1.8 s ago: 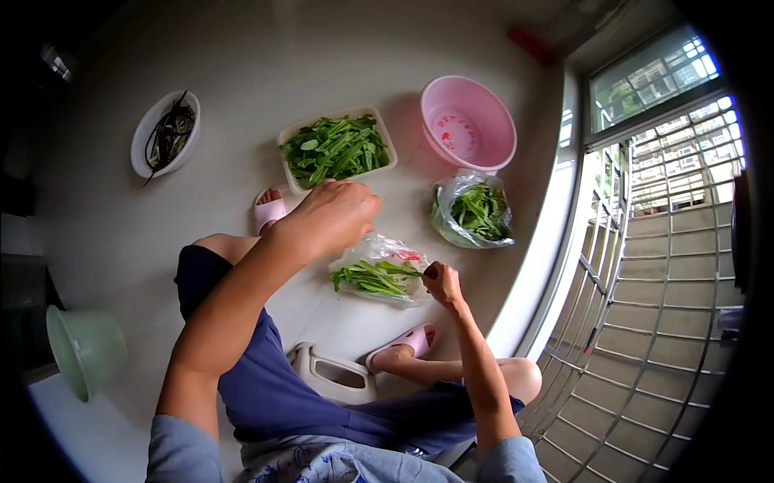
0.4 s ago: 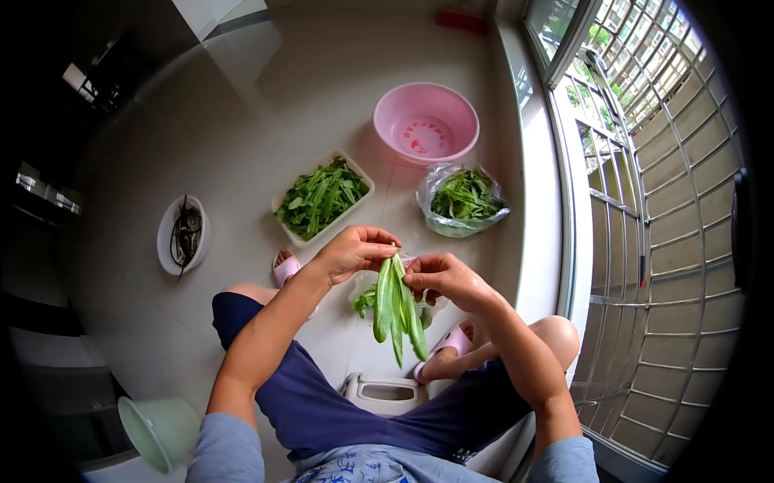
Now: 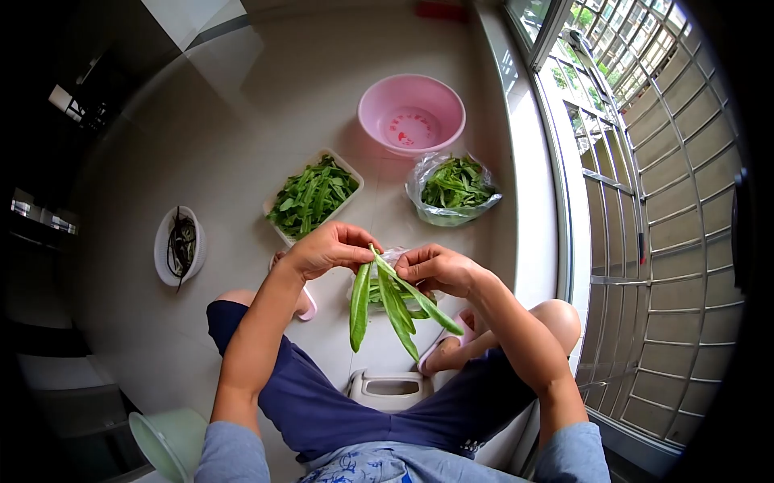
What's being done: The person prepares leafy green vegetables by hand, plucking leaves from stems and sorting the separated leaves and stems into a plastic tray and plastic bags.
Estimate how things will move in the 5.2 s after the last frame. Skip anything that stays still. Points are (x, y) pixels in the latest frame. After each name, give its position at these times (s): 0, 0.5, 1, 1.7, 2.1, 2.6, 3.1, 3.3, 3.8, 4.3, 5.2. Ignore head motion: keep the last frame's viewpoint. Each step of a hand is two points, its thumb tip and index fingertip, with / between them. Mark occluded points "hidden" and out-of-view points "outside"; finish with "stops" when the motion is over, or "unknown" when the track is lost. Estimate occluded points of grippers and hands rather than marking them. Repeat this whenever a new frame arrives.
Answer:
leafy green vegetable sprig: (387, 293) (388, 300) (382, 310) (385, 301) (389, 302) (404, 291) (406, 284) (413, 287) (423, 275) (423, 275) (409, 280)
left hand: (372, 254)/(380, 251) (374, 253)/(374, 256) (374, 269)/(378, 269) (371, 252)/(372, 254) (379, 257)/(379, 259) (380, 248)/(384, 246) (370, 234)/(379, 232) (376, 236)/(384, 237) (381, 235)/(387, 231) (368, 232)/(375, 229) (386, 249)/(384, 248)
right hand: (401, 271)/(403, 279) (390, 280)/(390, 284) (400, 284)/(397, 291) (399, 281)/(392, 288) (390, 271)/(388, 281) (397, 256)/(391, 260) (400, 251)/(394, 255) (397, 259)/(378, 257) (395, 250)/(381, 255) (425, 227)/(418, 233) (398, 261)/(402, 259)

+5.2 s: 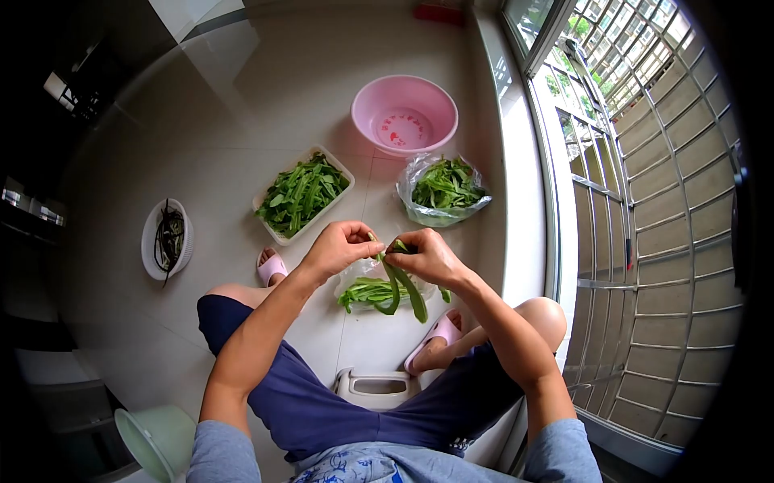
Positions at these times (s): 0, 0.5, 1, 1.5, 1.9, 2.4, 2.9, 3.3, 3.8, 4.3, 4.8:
leafy green vegetable sprig: (402, 278) (400, 287) (404, 288) (403, 278) (412, 280) (421, 279) (543, 225) (552, 219) (493, 221) (440, 240) (400, 235)
left hand: (379, 245)/(377, 245) (375, 260)/(377, 252) (372, 253)/(372, 246) (366, 247)/(368, 237) (372, 244)/(372, 238) (395, 238)/(397, 231) (401, 229)/(401, 224) (440, 183)/(427, 187) (381, 242)/(375, 221) (342, 212)/(343, 202) (287, 228)/(281, 212)
right hand: (391, 258)/(394, 257) (388, 263)/(387, 269) (389, 252)/(384, 257) (394, 240)/(388, 249) (386, 249)/(383, 260) (413, 234)/(409, 240) (572, 190)/(563, 185) (581, 190)/(570, 182) (513, 188)/(501, 183) (453, 203)/(445, 203) (412, 173)/(400, 178)

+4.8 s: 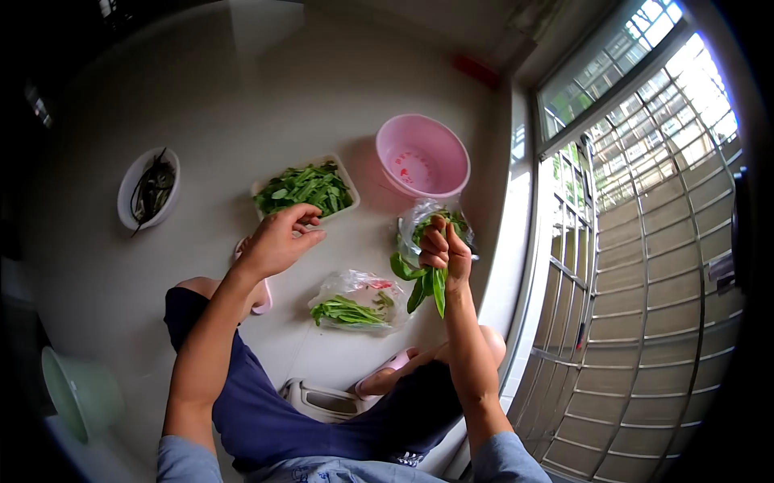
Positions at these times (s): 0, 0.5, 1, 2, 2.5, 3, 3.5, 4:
leafy green vegetable sprig: (427, 273) (309, 204) hidden hidden hidden hidden hidden hidden
left hand: (323, 234)/(318, 215) (234, 185)/(229, 170) (246, 193)/(244, 178) (344, 243)/(323, 202) (344, 260)/(334, 219) (336, 266)/(330, 230) (342, 277)/(336, 250) (389, 284)/(392, 258)
right hand: (453, 224)/(444, 225) (321, 184)/(320, 184) (373, 279)/(371, 275) (384, 321)/(384, 321) (384, 322)/(384, 320) (381, 316)/(380, 313) (382, 298)/(383, 295) (400, 292)/(400, 287)

